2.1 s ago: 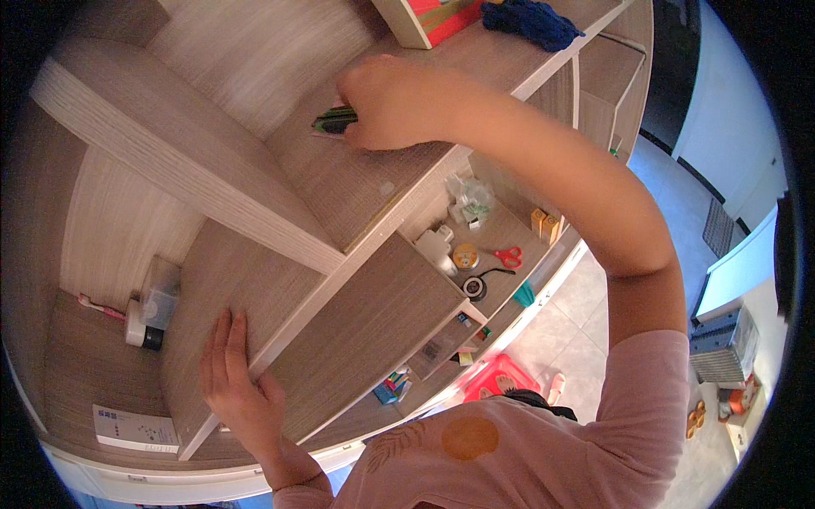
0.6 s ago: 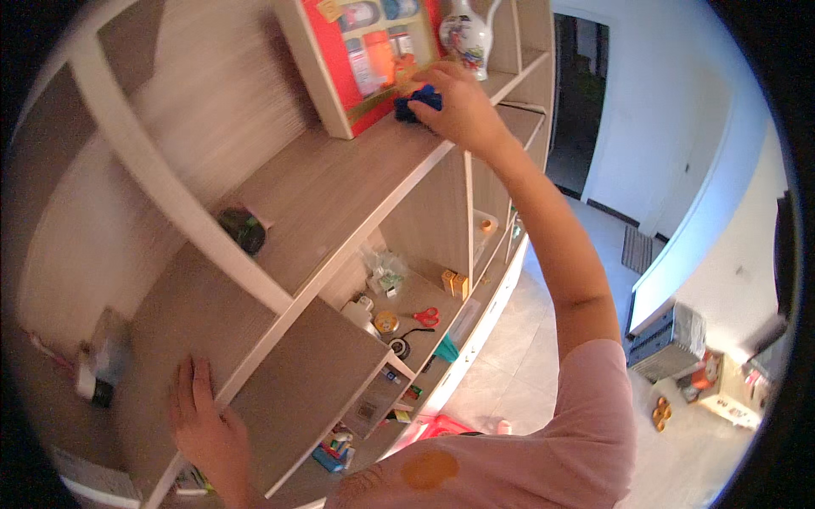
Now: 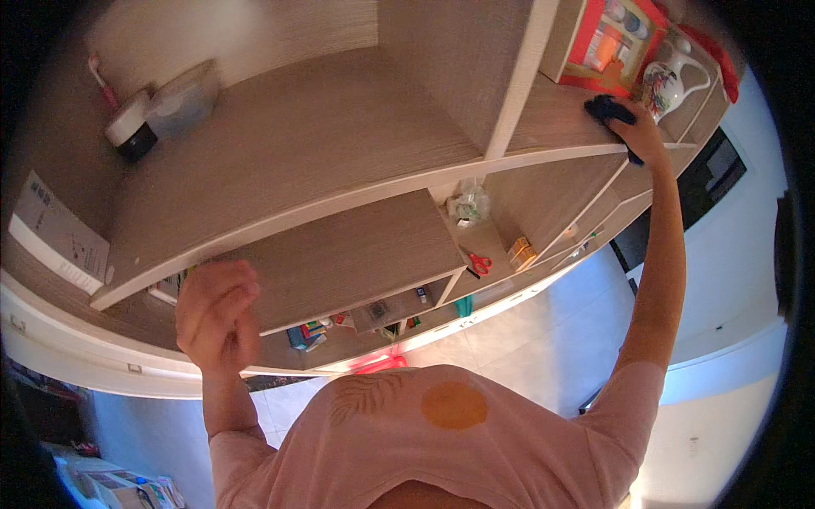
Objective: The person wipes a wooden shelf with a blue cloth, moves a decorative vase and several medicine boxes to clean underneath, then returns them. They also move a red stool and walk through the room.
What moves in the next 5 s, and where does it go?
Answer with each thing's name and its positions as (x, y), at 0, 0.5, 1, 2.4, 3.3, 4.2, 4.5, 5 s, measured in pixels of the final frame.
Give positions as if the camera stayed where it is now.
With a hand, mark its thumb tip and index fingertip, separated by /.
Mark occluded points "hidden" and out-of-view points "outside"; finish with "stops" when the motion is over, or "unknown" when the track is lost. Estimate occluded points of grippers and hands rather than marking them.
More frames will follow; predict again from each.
dark blue cloth: (610, 113) (420, 250) (384, 246) (400, 248) stops
pair of red and white medicine boxes: hidden hidden (335, 177) (351, 156) (296, 296) (137, 414) (144, 153) (177, 138)
blue and yellow cartoon medicine box: hidden hidden (335, 187) (335, 187) (335, 187) (391, 201) (405, 205) (392, 148)
left hand: (237, 292)/(247, 291) (207, 334)/(213, 327) (199, 390)/(182, 383) (189, 371)/(167, 369) (299, 336)/(230, 283) (148, 409)/(90, 346) (116, 198)/(102, 133) (148, 165)/(143, 110)
right hand: (613, 118)/(614, 99) (423, 270)/(419, 241) (388, 263)/(380, 237) (367, 156)/(349, 118) (312, 325)/(247, 264) (400, 139)/(396, 118) (427, 214)/(417, 185) (475, 204)/(490, 65)

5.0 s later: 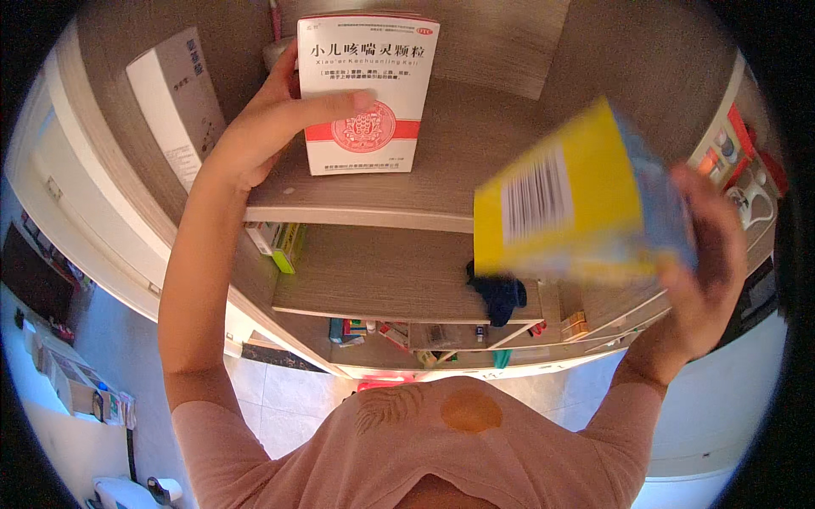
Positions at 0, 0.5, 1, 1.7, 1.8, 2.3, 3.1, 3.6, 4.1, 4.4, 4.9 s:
pair of red and white medicine boxes: (364, 97) (410, 101) (458, 103) stops
blue and yellow cartoon medicine box: (582, 204) (523, 135) (566, 155) stops
pair of flat white and blue medicine boxes: (350, 214) (350, 214) (350, 214) (413, 173) (415, 185) (363, 313) (315, 116) (331, 158) (329, 149) stops
pair of yellow-green cartoon medicine boxes: (308, 200) (308, 200) (308, 200) (308, 200) (308, 200) (308, 200) (308, 200) (308, 200) (335, 174) (335, 172) (340, 177)
left hand: (369, 105)/(345, 51) (428, 110)/(432, 57) (361, 129)/(353, 61) (198, 378)/(195, 380) (216, 372)/(210, 374) (345, 357)/(296, 311) (288, 89)/(255, 70) (277, 112)/(258, 70) (175, 370)/(168, 368) (195, 383)/(190, 380) (210, 382)/(207, 378)
right hand: (646, 265)/(678, 188) (580, 129)/(554, 75) (491, 352)/(470, 316) (431, 174)/(431, 163) (438, 181)/(436, 170) (396, 331)/(389, 289) (441, 379)/(416, 357) (421, 357)/(404, 333) (353, 192)/(363, 169) (349, 186)/(356, 168) (353, 184)/(357, 168)

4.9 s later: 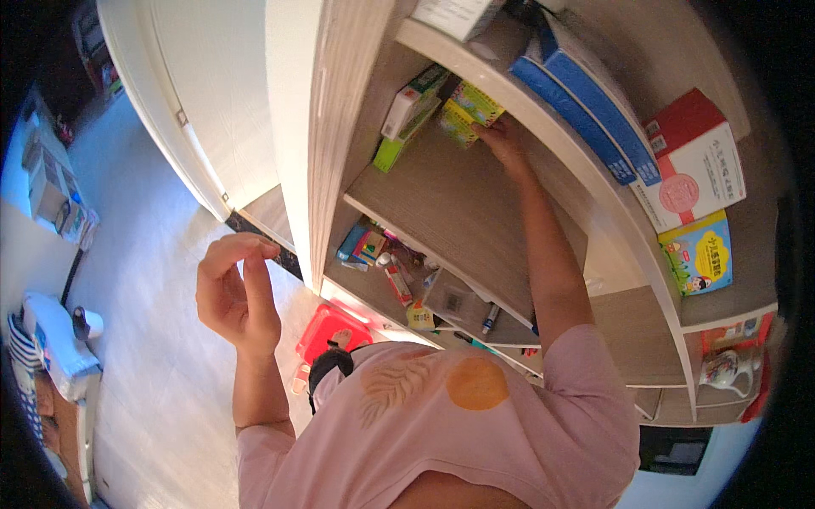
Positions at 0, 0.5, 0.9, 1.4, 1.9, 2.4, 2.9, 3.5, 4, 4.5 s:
pair of yellow-green cartoon medicine boxes: (469, 113) (467, 178) (569, 328) (772, 249) (644, 32) (622, 16) (583, 56) (592, 72) stops
pair of green-white and yellow-green medicine boxes: (410, 117) (410, 117) (410, 117) (410, 117) (410, 117) (410, 117) (410, 117) (410, 117) (410, 117) (433, 140)
left hand: (249, 251)/(250, 245) (320, 224)/(325, 219) (428, 202)/(432, 196) (478, 235)/(484, 236) unknown
right hand: (473, 127)/(481, 116) (488, 190)/(486, 166) (564, 377)/(579, 325) unknown

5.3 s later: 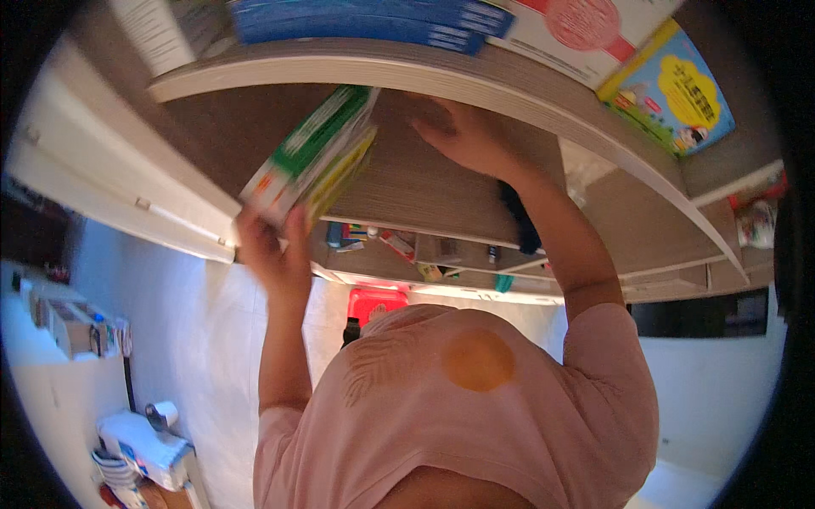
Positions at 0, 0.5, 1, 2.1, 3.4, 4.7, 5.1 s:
dark blue cloth: (520, 219) (535, 195) (488, 206) (547, 187) (549, 133) (446, 86) (394, 71)
pair of green-white and yellow-green medicine boxes: (312, 159) (287, 275) (281, 288) (285, 282) (288, 282) (287, 289) (284, 295)
left hand: (295, 210)/(264, 195) (257, 311)/(244, 294) (257, 320)/(248, 307) (261, 315)/(250, 299) (265, 326)/(253, 309) (276, 338)/(260, 326) (280, 341)/(265, 334)
right hand: (421, 124)/(422, 89) (527, 218)/(538, 184) (473, 225)/(475, 198) (545, 194)/(549, 176) (541, 137)/(548, 115) (403, 71)/(409, 68) (358, 79)/(365, 66)

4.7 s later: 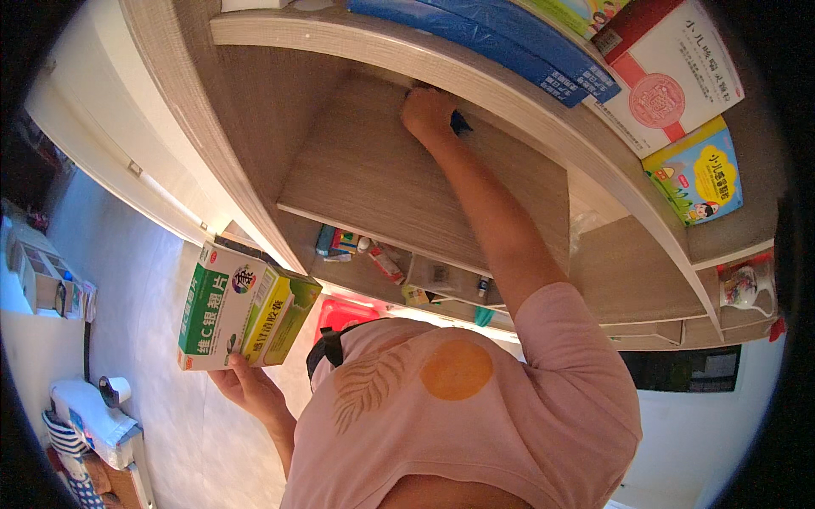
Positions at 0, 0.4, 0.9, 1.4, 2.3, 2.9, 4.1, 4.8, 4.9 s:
dark blue cloth: (446, 115) (397, 91) (360, 92) (367, 95) (384, 96) (376, 94) (389, 86) (376, 85) (374, 85)
left hand: (230, 356)/(217, 339) (235, 358)/(222, 347) (239, 362)/(223, 350) (239, 357)/(222, 346) (240, 364)/(223, 354) (240, 365)/(227, 356) (235, 365)/(222, 354) stops
right hand: (405, 92)/(412, 89) (359, 92)/(368, 80) (360, 101)/(354, 77) (361, 95)/(355, 77) (367, 84)/(370, 72) (367, 98)/(363, 84) (366, 93)/(369, 77) (361, 87)/(362, 74) (361, 86)/(363, 74)

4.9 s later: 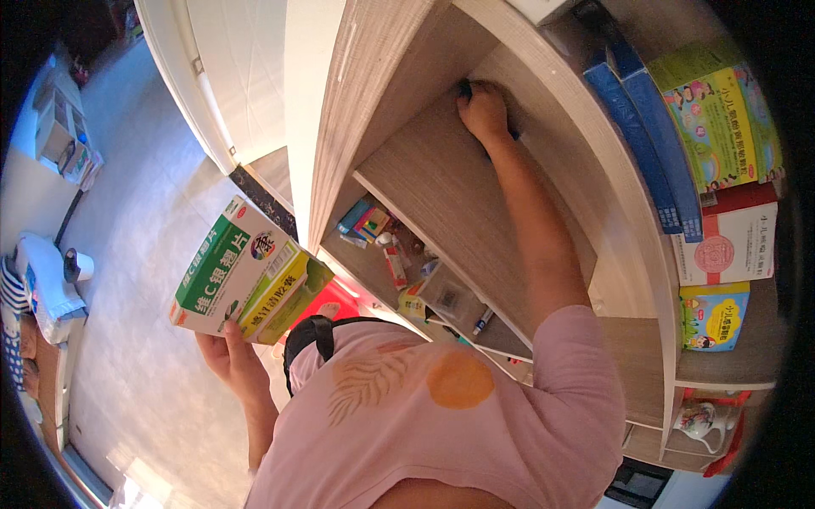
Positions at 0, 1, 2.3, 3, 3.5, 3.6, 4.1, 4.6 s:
dark blue cloth: (476, 97) (484, 137) (440, 159) (465, 193) (542, 267) (541, 256) (532, 275) (584, 283)
pair of green-white and yellow-green medicine boxes: (250, 274) (245, 267) (248, 266) (267, 260) (292, 246) (296, 243) (274, 255) (259, 262)
left hand: (225, 322)/(212, 301) (216, 317)/(203, 294) (223, 315)/(210, 294) (238, 307)/(226, 284) (257, 287)/(245, 263) (258, 284)/(248, 258) (226, 296)/(219, 267) (219, 300)/(213, 278)
right hand: (463, 91)/(470, 80) (433, 128)/(431, 116) (375, 184)/(371, 173) (426, 233)/(426, 221) (527, 284)/(531, 285) (523, 270)/(529, 272) (519, 285)/(527, 262) (572, 283)/(585, 270)

